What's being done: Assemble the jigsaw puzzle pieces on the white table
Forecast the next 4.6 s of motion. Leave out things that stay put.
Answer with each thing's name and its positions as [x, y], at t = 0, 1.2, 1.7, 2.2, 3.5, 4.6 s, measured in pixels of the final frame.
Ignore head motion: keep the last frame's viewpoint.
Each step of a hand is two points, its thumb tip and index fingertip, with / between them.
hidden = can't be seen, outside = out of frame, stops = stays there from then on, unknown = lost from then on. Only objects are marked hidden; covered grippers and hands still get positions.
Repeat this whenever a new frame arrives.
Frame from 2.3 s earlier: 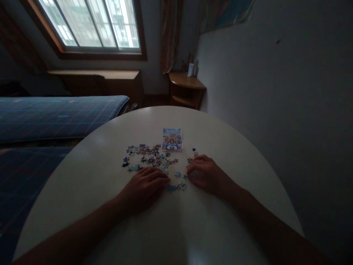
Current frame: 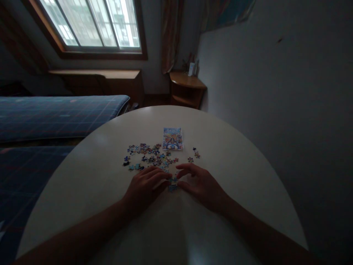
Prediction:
light blue puzzle piece: [173, 180] [166, 185] [165, 188] stops
left hand: [169, 182]/[171, 178] [163, 186]/[165, 184] [160, 190]/[162, 188] [163, 190]/[163, 187] [164, 188]/[166, 186] [155, 176]/[160, 170]
right hand: [178, 183]/[175, 168] [178, 189]/[175, 179] [178, 189]/[176, 186] [178, 190]/[176, 187] [178, 190]/[177, 188] [192, 172]/[183, 167]

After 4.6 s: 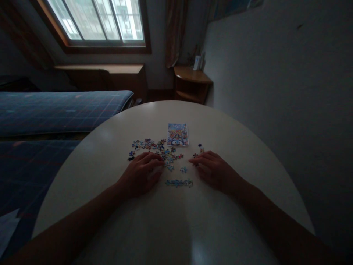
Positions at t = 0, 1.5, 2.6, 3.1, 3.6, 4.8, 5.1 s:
left hand: [160, 171]/[165, 165] [162, 166]/[168, 161] [163, 173]/[172, 166] [151, 158]/[155, 152] [154, 163]/[159, 153] [160, 155]/[160, 143] [159, 155]/[160, 144]
right hand: [197, 169]/[188, 163] [188, 178]/[183, 170] [191, 181]/[182, 173] [198, 169]/[190, 163] [198, 167]/[190, 163] [201, 165]/[193, 161] [212, 155]/[205, 147]

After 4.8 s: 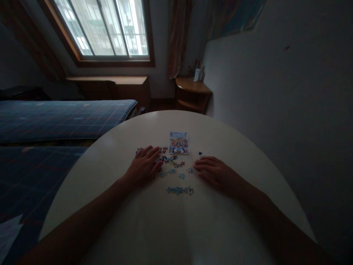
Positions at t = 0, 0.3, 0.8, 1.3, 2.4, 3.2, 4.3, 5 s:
pale blue puzzle piece: hidden hidden hidden hidden hidden [139, 151] [181, 174] [177, 176]
left hand: [161, 162]/[162, 151] [161, 163]/[161, 151] [143, 162]/[146, 152] [143, 164]/[142, 148] [140, 160]/[141, 156] [138, 151]/[140, 151] [178, 173]/[175, 177] [174, 180]/[175, 177]
right hand: [201, 173]/[194, 169] [212, 163]/[205, 155] [207, 167]/[200, 157] [206, 167]/[200, 158] [206, 168]/[200, 159] [207, 168]/[200, 159] [186, 180]/[185, 169] [187, 184]/[184, 180]

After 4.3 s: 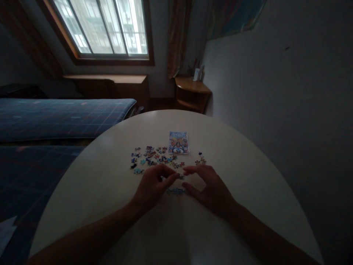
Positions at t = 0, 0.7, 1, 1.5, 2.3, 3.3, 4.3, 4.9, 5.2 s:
left hand: [177, 174]/[174, 178] [173, 181]/[175, 178] [174, 195]/[184, 180] [176, 201]/[184, 185] [173, 200]/[183, 186] [174, 199]/[185, 187] [170, 190]/[180, 183] [164, 190]/[172, 176] [166, 191]/[173, 177]
right hand: [186, 182]/[184, 170] [187, 185]/[184, 182] [191, 184]/[188, 181] [190, 183]/[188, 179] [187, 182]/[185, 177] [186, 183]/[184, 180] [193, 178]/[189, 173] [194, 197]/[188, 188] [194, 197]/[189, 190]

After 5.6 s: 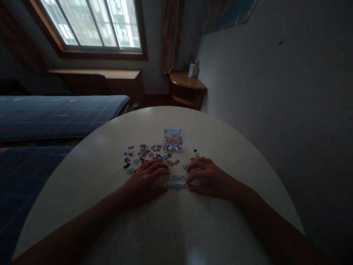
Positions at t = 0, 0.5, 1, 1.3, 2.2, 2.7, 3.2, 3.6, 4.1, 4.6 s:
left hand: [164, 186]/[169, 174] [158, 172]/[163, 170] [157, 171]/[159, 171] [157, 171]/[158, 171] [157, 170]/[159, 169] [157, 170]/[160, 169] [156, 171]/[159, 170] [151, 171]/[154, 166] [154, 171]/[158, 168] [153, 170]/[158, 169]
right hand: [192, 189]/[188, 185] [193, 175]/[186, 168] [193, 173]/[186, 167] [192, 174]/[186, 168] [190, 178]/[184, 172] [190, 177]/[184, 172] [190, 177]/[184, 171] [194, 172]/[188, 165] [194, 171]/[189, 163] [197, 167]/[194, 156]

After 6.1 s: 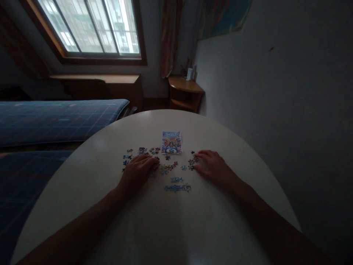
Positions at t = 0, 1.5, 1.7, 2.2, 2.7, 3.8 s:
left hand: [156, 163]/[158, 162] [152, 159]/[155, 157] [151, 158]/[153, 155] [158, 164]/[162, 161] [149, 169]/[152, 158] [143, 167]/[146, 166]
right hand: [196, 165]/[194, 156] [196, 164]/[194, 156] [196, 164]/[194, 155] [188, 172]/[184, 166] [183, 194]/[174, 188] [185, 198]/[175, 183]

